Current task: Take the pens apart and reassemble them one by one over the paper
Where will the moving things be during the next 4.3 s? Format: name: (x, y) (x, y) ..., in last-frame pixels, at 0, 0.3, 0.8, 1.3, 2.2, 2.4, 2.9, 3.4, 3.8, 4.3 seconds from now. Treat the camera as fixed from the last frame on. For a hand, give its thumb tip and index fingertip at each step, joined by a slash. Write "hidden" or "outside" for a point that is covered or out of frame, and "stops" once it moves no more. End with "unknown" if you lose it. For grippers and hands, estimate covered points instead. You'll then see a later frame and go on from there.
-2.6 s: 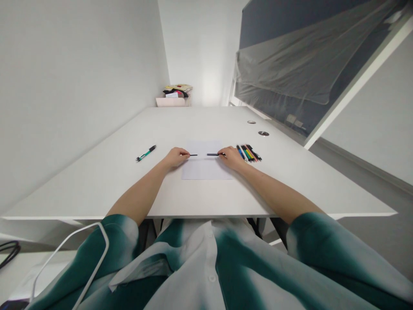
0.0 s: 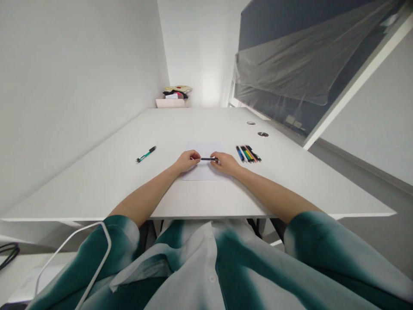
black pen: (211, 159) (210, 158) (210, 159) (210, 159) (210, 158) (209, 158) (209, 158) (210, 158) (210, 157) (216, 150)
right hand: (212, 162)/(209, 159) (213, 161)/(210, 159) (212, 160)/(210, 160) (214, 162)/(211, 158) (213, 160)/(210, 159) (213, 160)/(210, 159) (213, 160)/(210, 159) (212, 160)/(209, 159) (216, 158)/(216, 158) (225, 138)/(212, 150)

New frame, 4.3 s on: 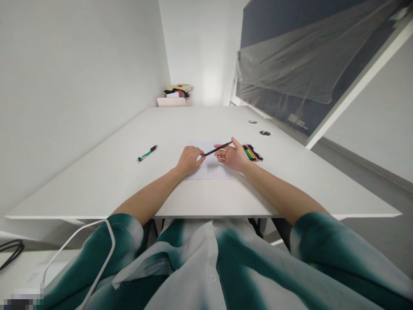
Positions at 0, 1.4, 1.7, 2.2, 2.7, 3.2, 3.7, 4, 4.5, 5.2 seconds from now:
black pen: (217, 149) (233, 150) (233, 153) (230, 151) (232, 151) (224, 154) (218, 151) (218, 151) (217, 151) (211, 167)
right hand: (227, 137)/(213, 149) (222, 146)/(222, 150) (219, 155)/(222, 156) (221, 157)/(222, 160) (221, 152)/(224, 156) (212, 154)/(213, 157) (226, 137)/(213, 152) (228, 137)/(215, 150) (226, 139)/(213, 151) (210, 169)/(204, 163)

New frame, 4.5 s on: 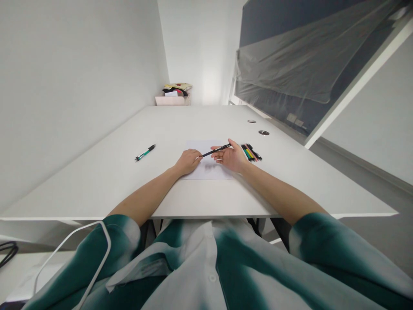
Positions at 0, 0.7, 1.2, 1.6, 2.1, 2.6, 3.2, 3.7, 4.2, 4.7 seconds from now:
black pen: (216, 151) (210, 166) (236, 150) (238, 150) (240, 152) (237, 154) (236, 150) stops
left hand: (201, 158)/(203, 159) (199, 158)/(201, 157) (195, 156)/(197, 145) (195, 156)/(198, 146) (195, 156)/(198, 146) (195, 156)/(196, 148) (193, 159)/(192, 156) stops
right hand: (225, 138)/(212, 151) (209, 169)/(202, 162) (234, 152)/(231, 151) (238, 152)/(234, 151) (239, 152)/(235, 153) (235, 149)/(233, 151) (217, 160)/(216, 158) stops

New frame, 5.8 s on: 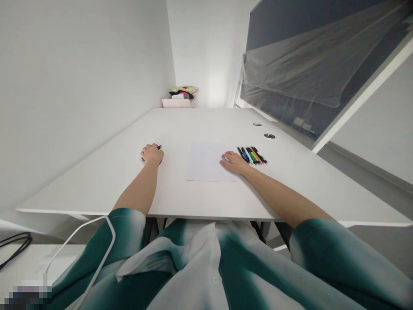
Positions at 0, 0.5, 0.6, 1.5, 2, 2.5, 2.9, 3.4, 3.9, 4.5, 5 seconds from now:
green pen with black grip: (152, 152) (151, 153) (154, 151) (207, 151) (211, 154) stops
left hand: (161, 151)/(158, 148) (156, 152)/(153, 151) (159, 150)/(157, 149) (203, 151)/(200, 149) (199, 156)/(198, 154) (198, 156)/(196, 154) (198, 156)/(196, 154) stops
right hand: (220, 162)/(221, 157) (220, 162)/(221, 157) (220, 162)/(221, 156) (217, 156)/(217, 154) (222, 155)/(225, 153) stops

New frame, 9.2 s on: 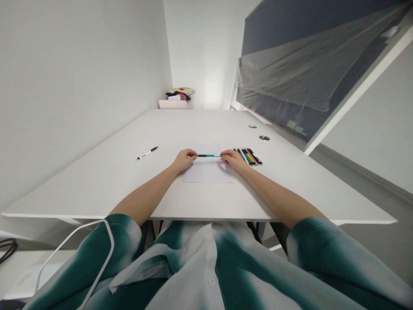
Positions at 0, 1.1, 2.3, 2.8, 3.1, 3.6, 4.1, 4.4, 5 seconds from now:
left hand: (197, 157)/(197, 156) (197, 150)/(194, 160) (203, 155)/(197, 168) (201, 158)/(201, 160) (202, 156)/(200, 164) (202, 159)/(202, 161) stops
right hand: (220, 157)/(221, 155) (217, 155)/(222, 165) (215, 163)/(210, 161) stops

